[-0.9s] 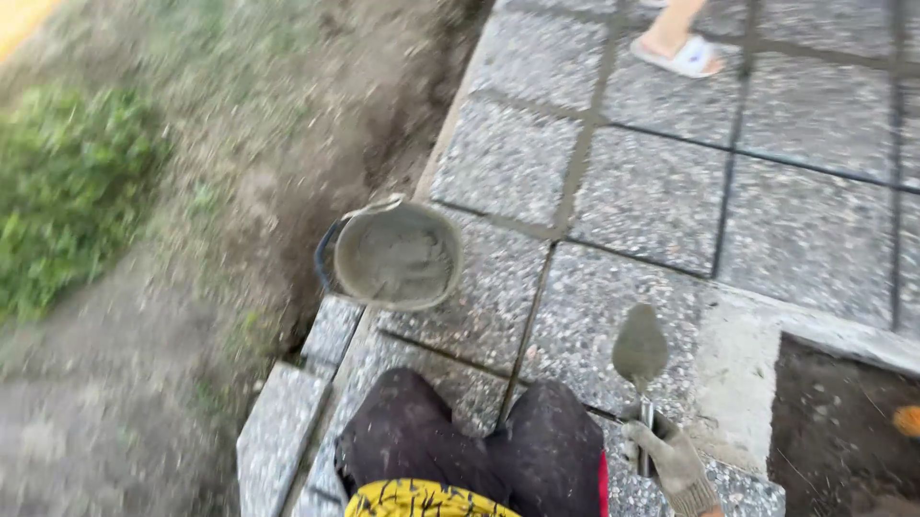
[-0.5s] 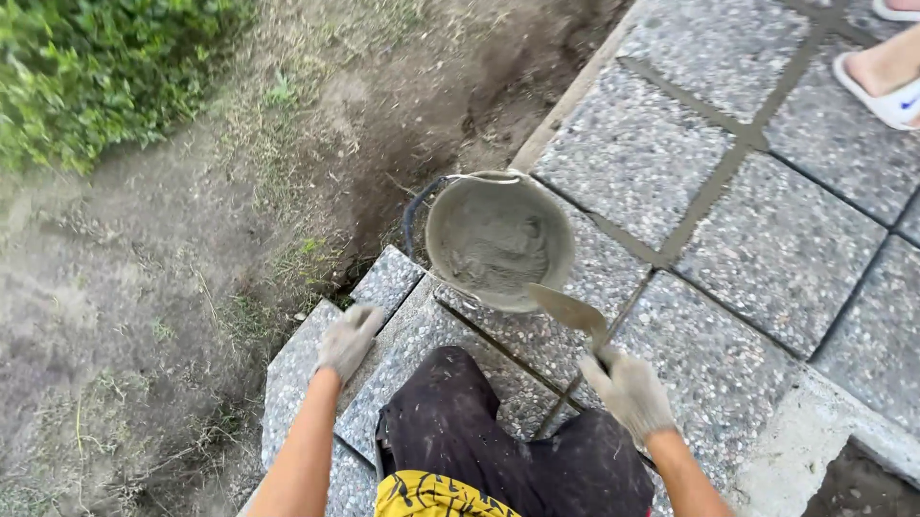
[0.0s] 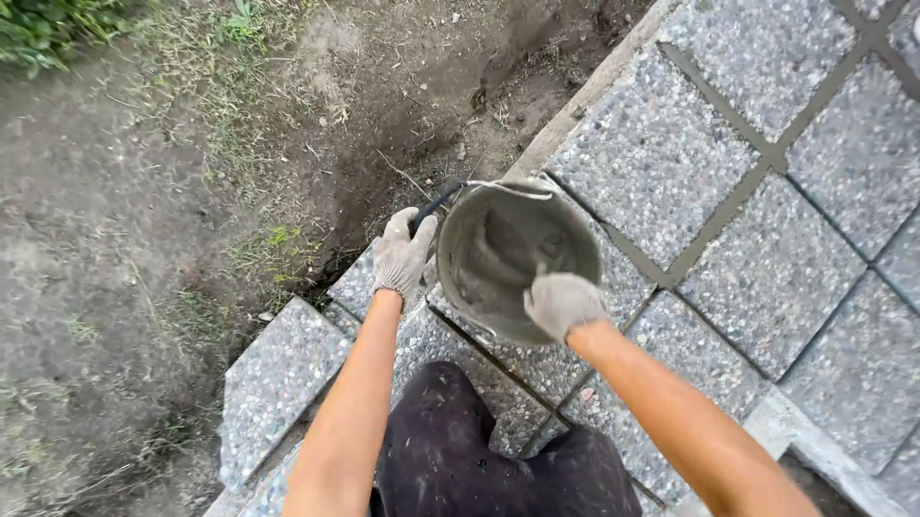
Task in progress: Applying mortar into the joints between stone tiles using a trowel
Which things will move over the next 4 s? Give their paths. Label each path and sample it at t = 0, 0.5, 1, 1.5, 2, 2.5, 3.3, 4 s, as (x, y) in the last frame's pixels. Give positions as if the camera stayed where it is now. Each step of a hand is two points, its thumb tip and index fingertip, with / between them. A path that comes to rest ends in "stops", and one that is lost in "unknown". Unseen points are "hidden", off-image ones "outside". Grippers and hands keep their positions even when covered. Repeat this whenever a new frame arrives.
metal masonry trowel: (543, 264) (530, 263) (546, 231) (583, 255) (572, 277) (592, 248) (601, 257) (532, 294)
gray mortar bucket: (517, 261) (521, 268) (538, 277) (540, 271) (538, 276) (537, 273) (526, 281) (520, 278)
left hand: (433, 220)/(420, 215) (450, 206)/(445, 223) (481, 213)/(466, 236) (482, 216)/(472, 229) (476, 214)/(461, 233) (476, 216)/(461, 236) (463, 218)/(452, 241) (439, 210)/(436, 230)
right hand: (528, 300)/(550, 309) (539, 293)/(549, 309) (529, 244)/(554, 261) (583, 269)/(608, 282) (555, 250)/(573, 255) (592, 282)/(612, 297) (614, 290)/(628, 295) (551, 305)/(563, 314)

